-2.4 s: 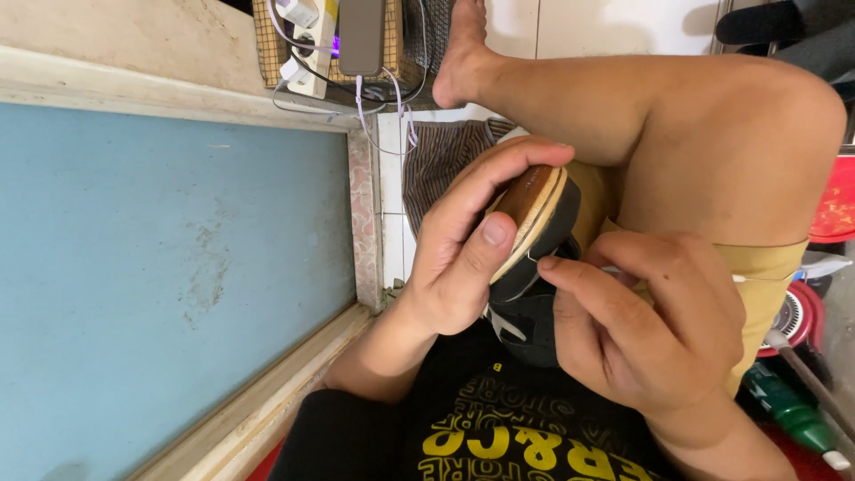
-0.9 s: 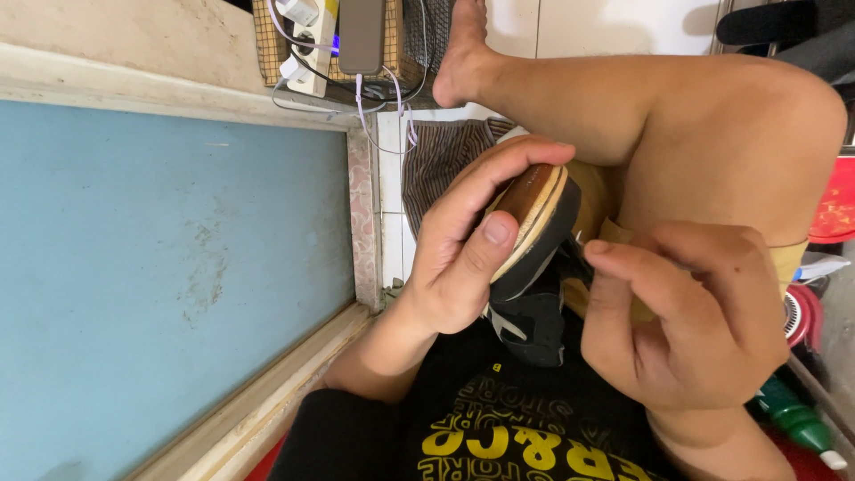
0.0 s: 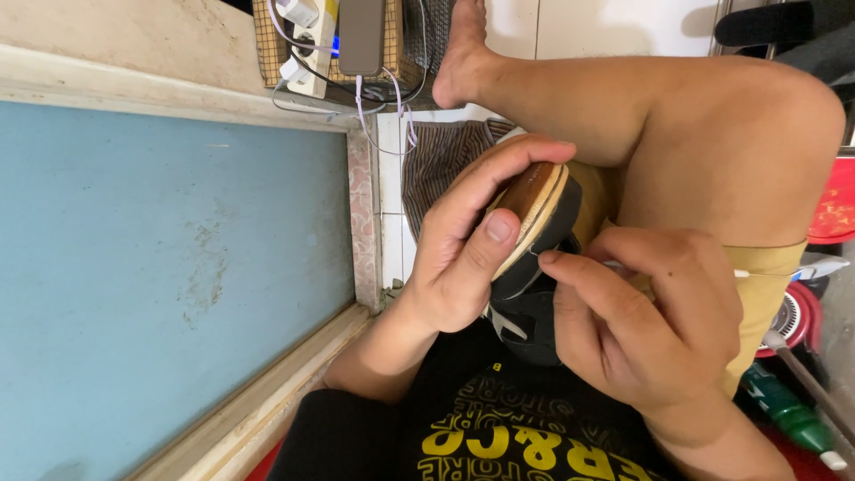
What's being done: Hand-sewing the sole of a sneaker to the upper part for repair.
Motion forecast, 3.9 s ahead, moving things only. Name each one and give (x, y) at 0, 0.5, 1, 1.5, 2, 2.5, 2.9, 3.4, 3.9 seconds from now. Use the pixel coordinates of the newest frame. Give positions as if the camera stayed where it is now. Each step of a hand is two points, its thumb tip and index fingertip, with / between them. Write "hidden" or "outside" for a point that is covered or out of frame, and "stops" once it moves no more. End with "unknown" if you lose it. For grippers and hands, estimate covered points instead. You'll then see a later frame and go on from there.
black and grey sneaker: (534, 261) (534, 260) (536, 261) (539, 263) (539, 263) (540, 262) (539, 262) (547, 256) (573, 253)
thin bent metal needle tool: (537, 255) (539, 251) (546, 249) (577, 276) (554, 258) (551, 253) (551, 249) (582, 274) (601, 306)
left hand: (507, 213)/(560, 151) (507, 213)/(560, 151) (511, 216)/(563, 153) (514, 223)/(567, 158) (512, 217)/(569, 150) (513, 213)/(566, 150) (515, 214)/(565, 148) (522, 224)/(567, 154) (549, 230)/(584, 157)
right hand: (595, 245)/(549, 255) (592, 244)/(554, 252) (591, 239)/(562, 248) (578, 258)/(573, 249) (589, 257)/(576, 256) (596, 247)/(569, 252) (601, 244)/(566, 250) (573, 256)/(581, 240) (593, 252)/(594, 247)

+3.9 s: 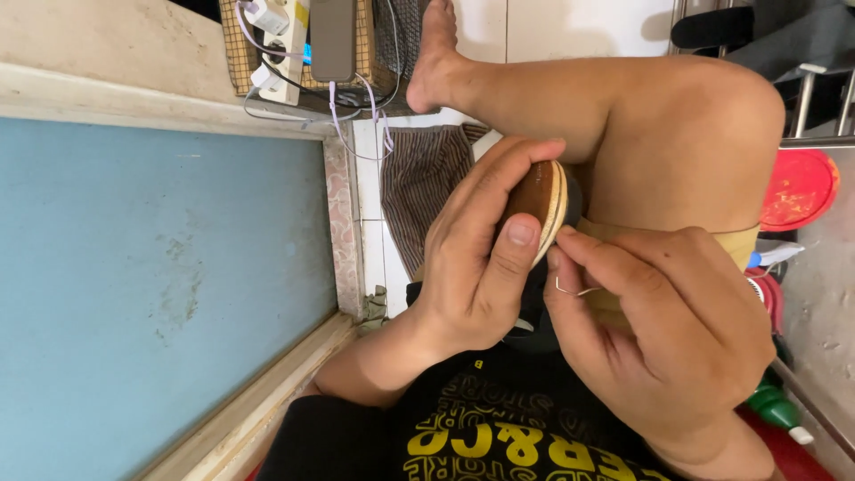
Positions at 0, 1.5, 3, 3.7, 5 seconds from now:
black and grey sneaker: (545, 240) (511, 262) (523, 233) (519, 234) (463, 250)
thin bent metal needle tool: (574, 291) (676, 248) (562, 274) (562, 300) (544, 206)
left hand: (520, 218)/(552, 149) (502, 202)/(575, 133) (486, 203)/(481, 194) (470, 192)/(472, 205) (432, 240)/(507, 130)
right hand: (564, 240)/(566, 235) (592, 259)/(667, 216) (514, 232)/(553, 170) (513, 243)/(550, 188) (500, 226)/(505, 157)

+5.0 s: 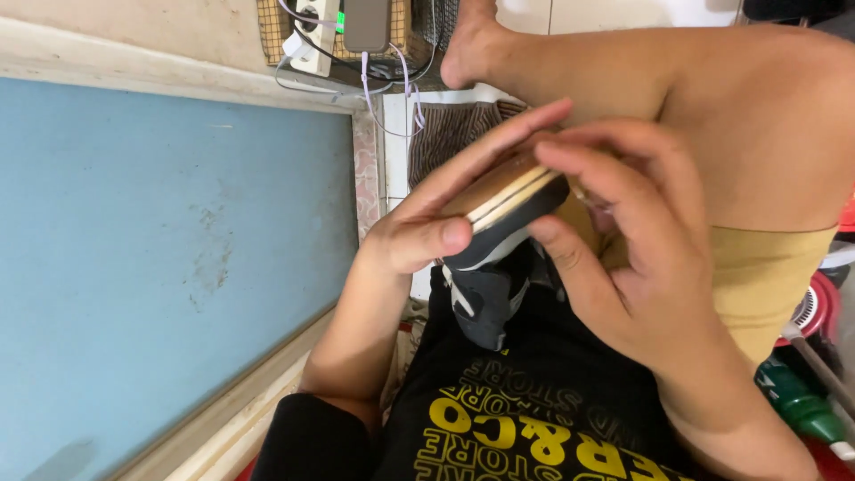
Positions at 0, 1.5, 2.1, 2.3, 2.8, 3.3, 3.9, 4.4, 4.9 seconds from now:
black and grey sneaker: (497, 243) (521, 255) (517, 259) stops
thin bent metal needle tool: (590, 200) (534, 249) (524, 271) (542, 246) (533, 247) (533, 245) (530, 246) stops
left hand: (466, 233)/(553, 113) (498, 252)/(516, 140) (496, 252)/(510, 142) stops
right hand: (539, 219)/(550, 144) (570, 245)/(559, 237) (577, 266)/(543, 260) (575, 240)/(569, 231) (571, 246)/(558, 234) (575, 242)/(556, 234) (588, 242)/(554, 236) (572, 244)/(549, 235) (569, 250)/(549, 241)

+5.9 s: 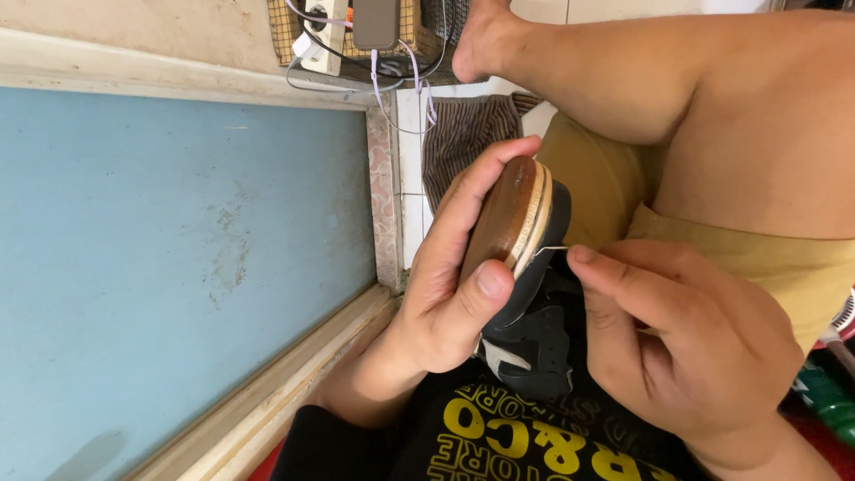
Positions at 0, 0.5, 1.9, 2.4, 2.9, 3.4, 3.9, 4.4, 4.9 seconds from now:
right hand: (592, 251)/(585, 253) (585, 257)/(582, 257) (586, 257)/(578, 255) (586, 257)/(578, 257) (590, 251)/(586, 249) (582, 258)/(574, 259) (585, 256)/(572, 262) (580, 263)/(574, 265) (590, 268)/(581, 263)

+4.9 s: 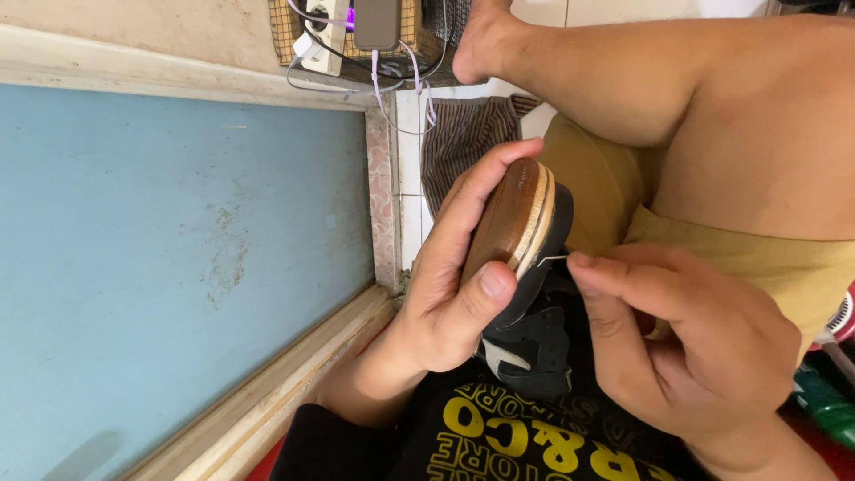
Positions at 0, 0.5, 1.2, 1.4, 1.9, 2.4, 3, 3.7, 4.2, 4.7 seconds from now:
black and grey sneaker: (524, 277) (523, 275) (522, 275) (523, 274) (526, 278) (615, 311) (644, 331) (656, 322) stops
thin bent metal needle tool: (553, 258) (547, 258) (542, 257) (553, 250) (556, 244) outside outside outside stops
left hand: (499, 271)/(525, 148) (500, 267)/(526, 145) (499, 266)/(525, 143) (499, 266)/(525, 143) (501, 268)/(528, 146) (828, 136)/outside outside outside outside outside
right hand: (591, 267)/(583, 262) (583, 263)/(575, 263) (578, 265)/(570, 263) (590, 253)/(582, 258) (585, 251)/(587, 244) outside outside outside outside outside

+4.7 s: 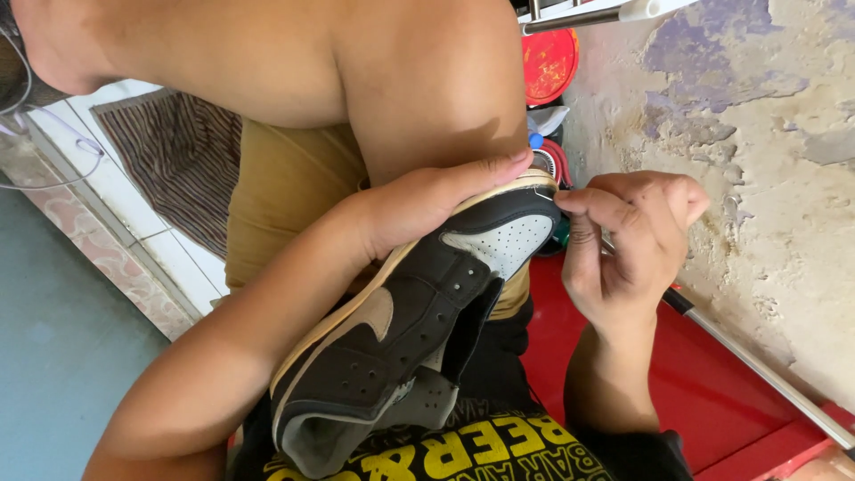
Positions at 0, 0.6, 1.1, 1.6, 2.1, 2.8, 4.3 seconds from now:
left hand: (525, 152)/(561, 203) (526, 152)/(561, 194) (524, 151)/(560, 202) (523, 151)/(551, 202) (525, 151)/(555, 200) (521, 157)/(561, 174) (523, 153)/(558, 190)

